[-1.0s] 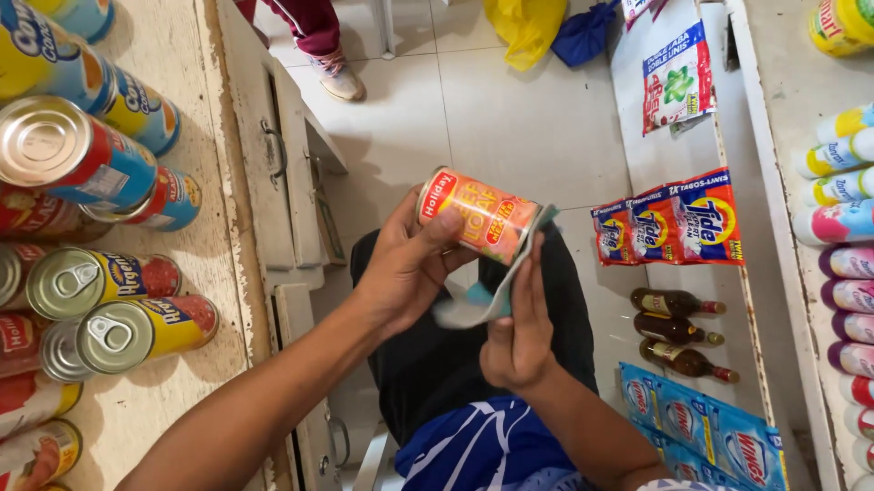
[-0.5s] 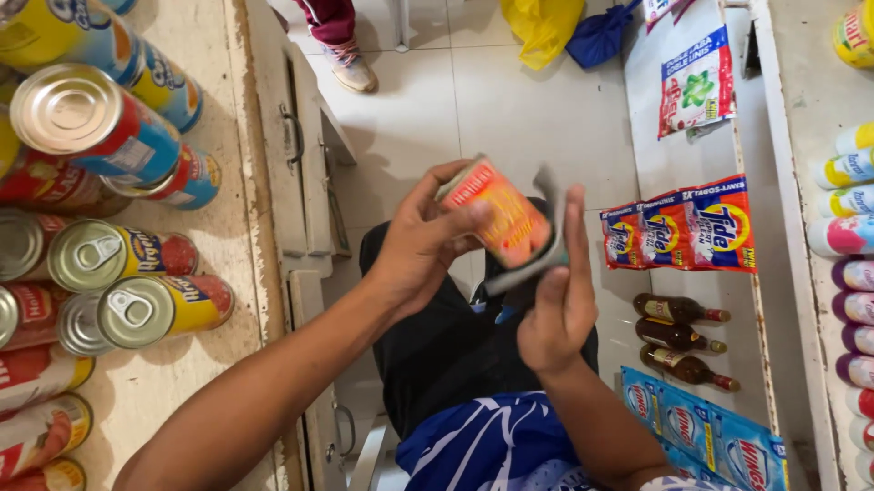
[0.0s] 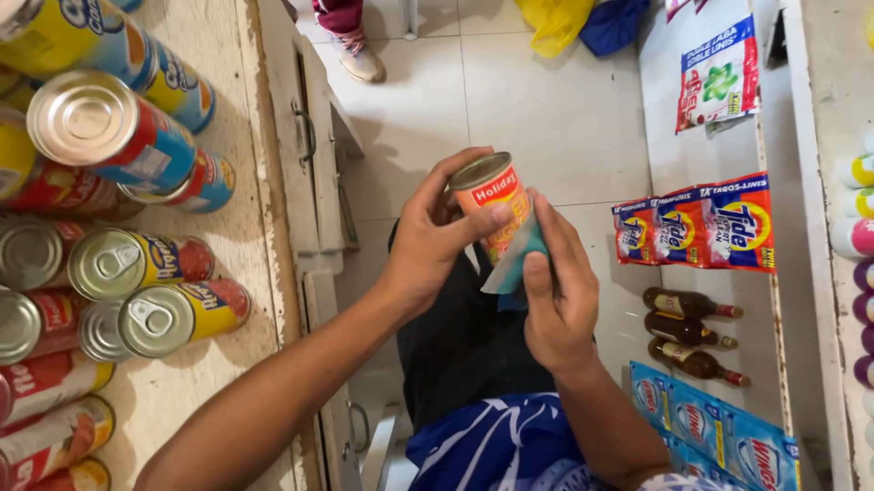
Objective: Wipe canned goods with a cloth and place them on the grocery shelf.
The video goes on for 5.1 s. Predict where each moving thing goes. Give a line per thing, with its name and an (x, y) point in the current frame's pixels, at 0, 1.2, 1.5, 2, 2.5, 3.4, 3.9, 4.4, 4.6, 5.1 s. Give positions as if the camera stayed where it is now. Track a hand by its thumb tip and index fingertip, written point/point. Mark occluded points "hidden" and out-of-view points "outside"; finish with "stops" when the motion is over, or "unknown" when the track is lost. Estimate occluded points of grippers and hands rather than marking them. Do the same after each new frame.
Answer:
red and yellow Holiday can: (494, 206) (551, 231) (548, 228) (549, 225) (545, 221) (542, 227) (524, 216) (527, 223) (531, 231) (529, 219)
blue and grey cloth: (516, 262) (565, 255) (549, 261) (565, 260) (553, 257) (554, 254) (553, 239) (556, 239) (564, 243) (551, 264)
left hand: (510, 220)/(484, 148) (540, 257)/(541, 196) (528, 264)/(537, 200) (543, 258)/(535, 190) (545, 250)/(526, 189) (528, 240)/(523, 188) (501, 209)/(518, 175) (514, 225)/(508, 167) (510, 226)/(518, 181) (509, 221)/(518, 179)
right hand: (528, 259)/(537, 202) (581, 255)/(601, 193) (553, 270)/(590, 214) (555, 259)/(587, 205) (526, 262)/(585, 200) (528, 259)/(576, 193) (542, 234)/(557, 184) (553, 247)/(554, 199) (566, 248)/(560, 200) (555, 269)/(565, 208)

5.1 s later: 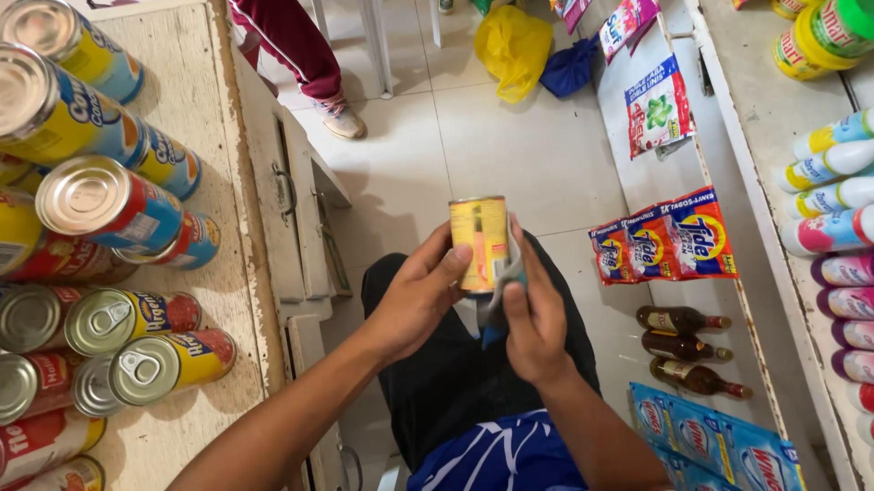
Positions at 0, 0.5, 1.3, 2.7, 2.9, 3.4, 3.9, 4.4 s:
red and yellow Holiday can: (481, 245) (468, 243) (481, 249) (495, 250) stops
blue and grey cloth: (503, 284) (489, 271) (505, 269) (511, 270) (510, 274) stops
left hand: (461, 248)/(471, 212) (464, 253)/(461, 202) (488, 279)/(474, 206) (483, 275)/(474, 210) (483, 271)/(478, 210) (490, 273)/(490, 215) (487, 271)/(488, 216) (480, 276)/(485, 221)
right hand: (505, 288)/(510, 232) (488, 264)/(499, 208) (503, 262)/(513, 213) (511, 271)/(524, 212) (508, 275)/(524, 216) (524, 267)/(517, 219) (498, 279)/(528, 220) (505, 275)/(543, 218)

